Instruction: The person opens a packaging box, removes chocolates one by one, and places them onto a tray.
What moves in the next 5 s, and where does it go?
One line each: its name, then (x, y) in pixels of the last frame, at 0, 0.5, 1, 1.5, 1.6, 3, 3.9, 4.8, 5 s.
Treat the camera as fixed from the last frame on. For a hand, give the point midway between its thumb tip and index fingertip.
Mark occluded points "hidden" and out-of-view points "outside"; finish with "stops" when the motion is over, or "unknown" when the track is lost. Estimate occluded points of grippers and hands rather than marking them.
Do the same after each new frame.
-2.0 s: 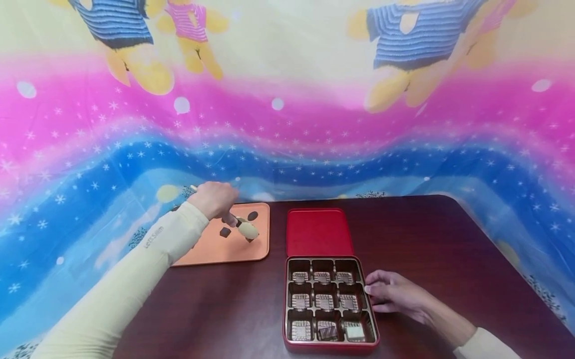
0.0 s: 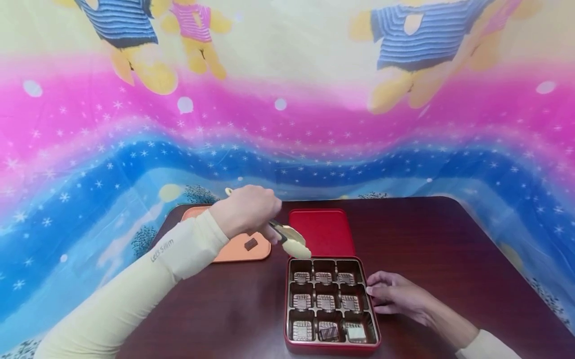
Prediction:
cream-tipped metal tongs: (277, 229) (302, 264) (307, 296) (312, 312) (313, 312) (324, 324) (308, 276) (236, 218) (223, 217)
rectangular dark chocolate: (328, 332) (328, 332) (328, 332) (328, 332) (328, 332) hidden (327, 301) (255, 235) (241, 235)
left hand: (272, 235) (296, 264) (302, 293) (307, 306) (310, 306) (324, 310) (301, 275) (233, 220) (222, 218)

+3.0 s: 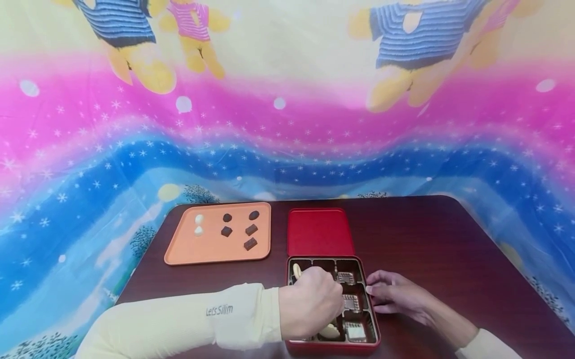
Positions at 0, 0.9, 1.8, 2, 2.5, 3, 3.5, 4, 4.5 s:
cream-tipped metal tongs: (323, 324) (307, 276) (235, 218) (222, 217) (208, 226) (209, 225) (232, 209) (272, 225) (313, 262)
rectangular dark chocolate: hidden (326, 300) (253, 234) (240, 235) (223, 244) stops
left hand: (324, 310) (300, 275) (232, 219) (221, 218) (208, 224) (207, 222) (230, 210) (269, 230) (308, 262)

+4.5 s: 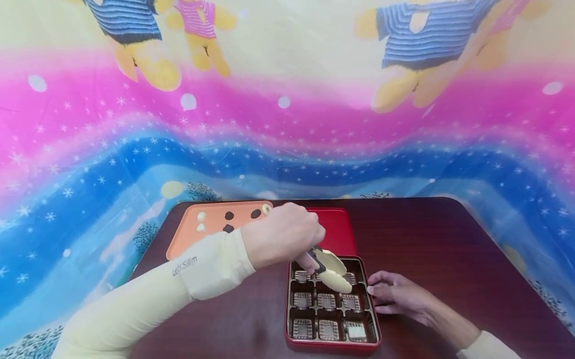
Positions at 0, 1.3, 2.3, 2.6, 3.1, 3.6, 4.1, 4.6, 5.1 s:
cream-tipped metal tongs: (316, 261) (341, 308) (353, 325) (356, 328) (353, 322) (349, 300) (309, 251) (261, 218) (223, 210)
rectangular white chocolate: (357, 332) hidden hidden hidden hidden (363, 314) (328, 269) (278, 237) (241, 226)
left hand: (311, 262) (338, 304) (358, 315) (362, 316) (357, 312) (346, 289) (305, 252) (258, 222) (223, 211)

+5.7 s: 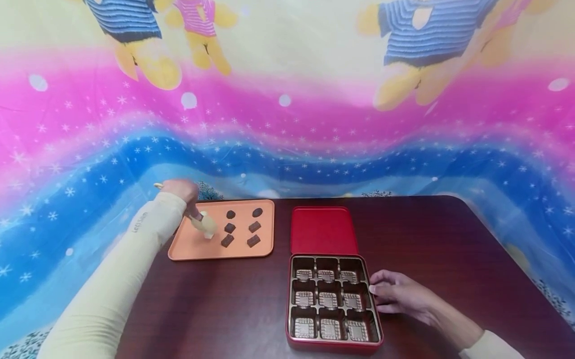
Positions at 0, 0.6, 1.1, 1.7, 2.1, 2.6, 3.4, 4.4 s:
cream-tipped metal tongs: (193, 215) (182, 223) (181, 217) (219, 205) (230, 218) (226, 249) (227, 279) hidden
rectangular white chocolate: (209, 234) (197, 240) stops
left hand: (196, 216) (187, 222) (188, 216) (212, 214) (228, 223) (226, 252) (227, 280) unknown

